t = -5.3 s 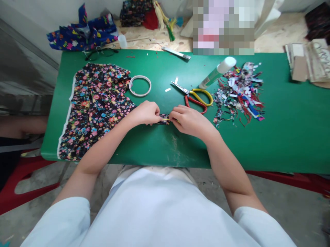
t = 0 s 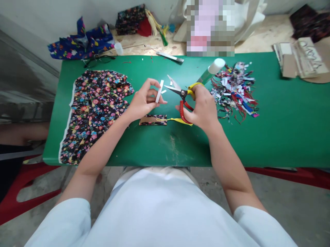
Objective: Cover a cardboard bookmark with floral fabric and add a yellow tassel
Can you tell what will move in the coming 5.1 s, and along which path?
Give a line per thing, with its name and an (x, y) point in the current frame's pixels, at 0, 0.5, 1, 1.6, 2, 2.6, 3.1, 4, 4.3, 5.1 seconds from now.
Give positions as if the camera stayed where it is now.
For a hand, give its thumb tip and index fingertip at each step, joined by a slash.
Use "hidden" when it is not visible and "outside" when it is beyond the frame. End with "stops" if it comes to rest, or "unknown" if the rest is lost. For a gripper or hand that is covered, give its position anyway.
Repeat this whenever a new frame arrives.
white tape roll: (159, 91) (156, 89) (158, 90) (156, 89) (159, 90) (158, 92) (159, 94) (158, 94) (145, 87) (143, 92)
red and yellow scissors: (185, 97) (182, 99) (180, 100) (181, 99) (181, 100) (181, 102) (180, 103) (180, 104) (183, 99) (183, 99)
small cut piece of white tape: hidden hidden hidden hidden hidden hidden hidden hidden (154, 90) (161, 107)
left hand: (163, 102)/(162, 88) (160, 100)/(159, 86) (161, 103)/(163, 88) (159, 102)/(163, 89) (158, 105)/(166, 90) (159, 105)/(165, 88) (161, 106)/(166, 87) (162, 106)/(164, 90) (150, 100)/(156, 89) (161, 104)/(161, 105)
right hand: (176, 103)/(182, 91) (177, 105)/(181, 94) (177, 107)/(180, 95) (177, 106)/(183, 93) (178, 107)/(182, 95) (180, 106)/(180, 97) (177, 106)/(181, 100) (180, 107)/(183, 106) (181, 103)/(185, 100) (182, 102)/(184, 98)

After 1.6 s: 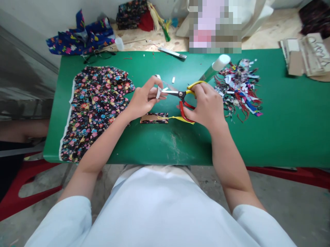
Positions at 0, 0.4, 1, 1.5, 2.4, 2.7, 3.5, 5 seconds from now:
yellow tassel: (183, 119) (183, 119) (183, 119) (183, 119) (183, 119) (183, 119) (183, 119) (174, 118)
white tape roll: (158, 86) (161, 87) (160, 89) (161, 91) (160, 91) (146, 84) (145, 89) (145, 89)
small cut piece of white tape: hidden hidden hidden hidden hidden (156, 87) (163, 105) (164, 118)
left hand: (161, 100)/(165, 87) (160, 103)/(168, 87) (161, 103)/(167, 86) (162, 104)/(168, 84) (163, 104)/(166, 88) (152, 98)/(158, 86) (163, 102)/(163, 102) (162, 116)/(164, 107)
right hand: (179, 104)/(185, 91) (179, 105)/(184, 93) (181, 105)/(182, 94) (179, 104)/(183, 98) (181, 105)/(185, 104) (183, 101)/(187, 98) (184, 100)/(186, 96) (165, 122)/(166, 115)

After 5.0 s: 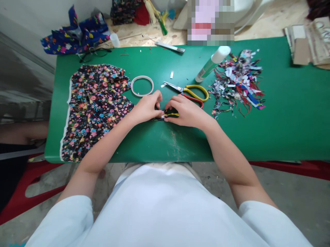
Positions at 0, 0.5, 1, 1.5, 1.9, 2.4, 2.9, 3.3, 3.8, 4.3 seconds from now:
fabric-covered cardboard bookmark: (156, 117) (154, 119) (159, 113) (165, 115) (165, 115) (164, 110) stops
yellow tassel: (173, 115) (171, 116) (171, 97) (171, 100) (172, 99) (173, 93) (171, 95) stops
small cut piece of white tape: (163, 115) (162, 115) (168, 100) (170, 103) (171, 103) (169, 98) (169, 99) stops
left hand: (161, 113)/(163, 104) (160, 111)/(159, 114) (166, 97)/(162, 100) (168, 101)/(159, 109) (169, 100)/(160, 108) (167, 91)/(175, 101) (168, 97)/(169, 103) (168, 96)/(165, 104) (169, 94)/(166, 104) (169, 95)/(171, 100)
right hand: (164, 119)/(165, 112) (165, 117)/(163, 110) (168, 99)/(178, 111) (166, 102)/(171, 105) (166, 101)/(172, 105) (170, 99)/(175, 93) (169, 100)/(168, 100) stops

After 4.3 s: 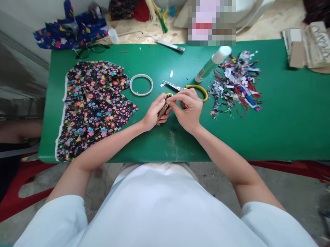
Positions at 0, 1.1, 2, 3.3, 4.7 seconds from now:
right hand: (167, 98)/(166, 100) (165, 103)/(164, 101) (165, 104)/(165, 100) (166, 102)/(165, 99) (165, 105)/(162, 101)

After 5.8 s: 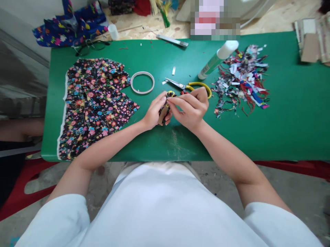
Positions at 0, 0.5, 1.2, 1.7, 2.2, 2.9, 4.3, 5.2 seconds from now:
yellow tassel: (171, 93) (171, 93) (171, 94) (172, 95) (171, 95) (171, 94) (171, 93) (179, 106)
left hand: (169, 91)/(171, 100) (171, 93)/(170, 102) (171, 93)/(172, 102) (173, 93)/(173, 102) (169, 93)/(172, 97) (170, 91)/(172, 99) (166, 90)/(174, 93) (170, 101)/(167, 110)
right hand: (166, 100)/(166, 99) (166, 102)/(167, 99) (167, 103)/(168, 99) (167, 104)/(169, 99) (170, 101)/(170, 101) (168, 101)/(167, 97) (233, 77)/(232, 71) (177, 100)/(173, 102)

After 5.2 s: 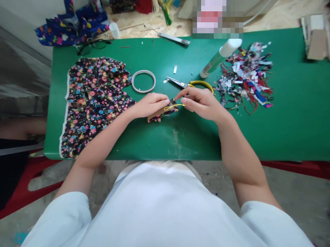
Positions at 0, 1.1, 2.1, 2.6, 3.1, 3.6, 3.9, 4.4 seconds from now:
yellow tassel: (180, 105) (186, 114) (191, 116) stops
black floral fabric: (95, 103) (95, 103) (94, 107) (94, 106) (92, 106) (89, 98) stops
green and white glue stick: (220, 58) (220, 58) (220, 58) (220, 58) (222, 57) (204, 72) (207, 74) (200, 74)
left hand: (171, 100)/(168, 109) (162, 118)/(164, 106) (121, 89)/(111, 83) (102, 85)/(107, 85) (113, 83)/(113, 86) (146, 111)/(143, 105) (156, 117)/(153, 106) (153, 110)/(154, 101)
right hand: (178, 99)/(174, 101) (186, 112)/(186, 114) (195, 96)/(194, 87) (195, 88)/(199, 80) (203, 67)/(212, 66) (207, 84)/(213, 78) (218, 77)/(219, 80) (215, 72)/(209, 79)

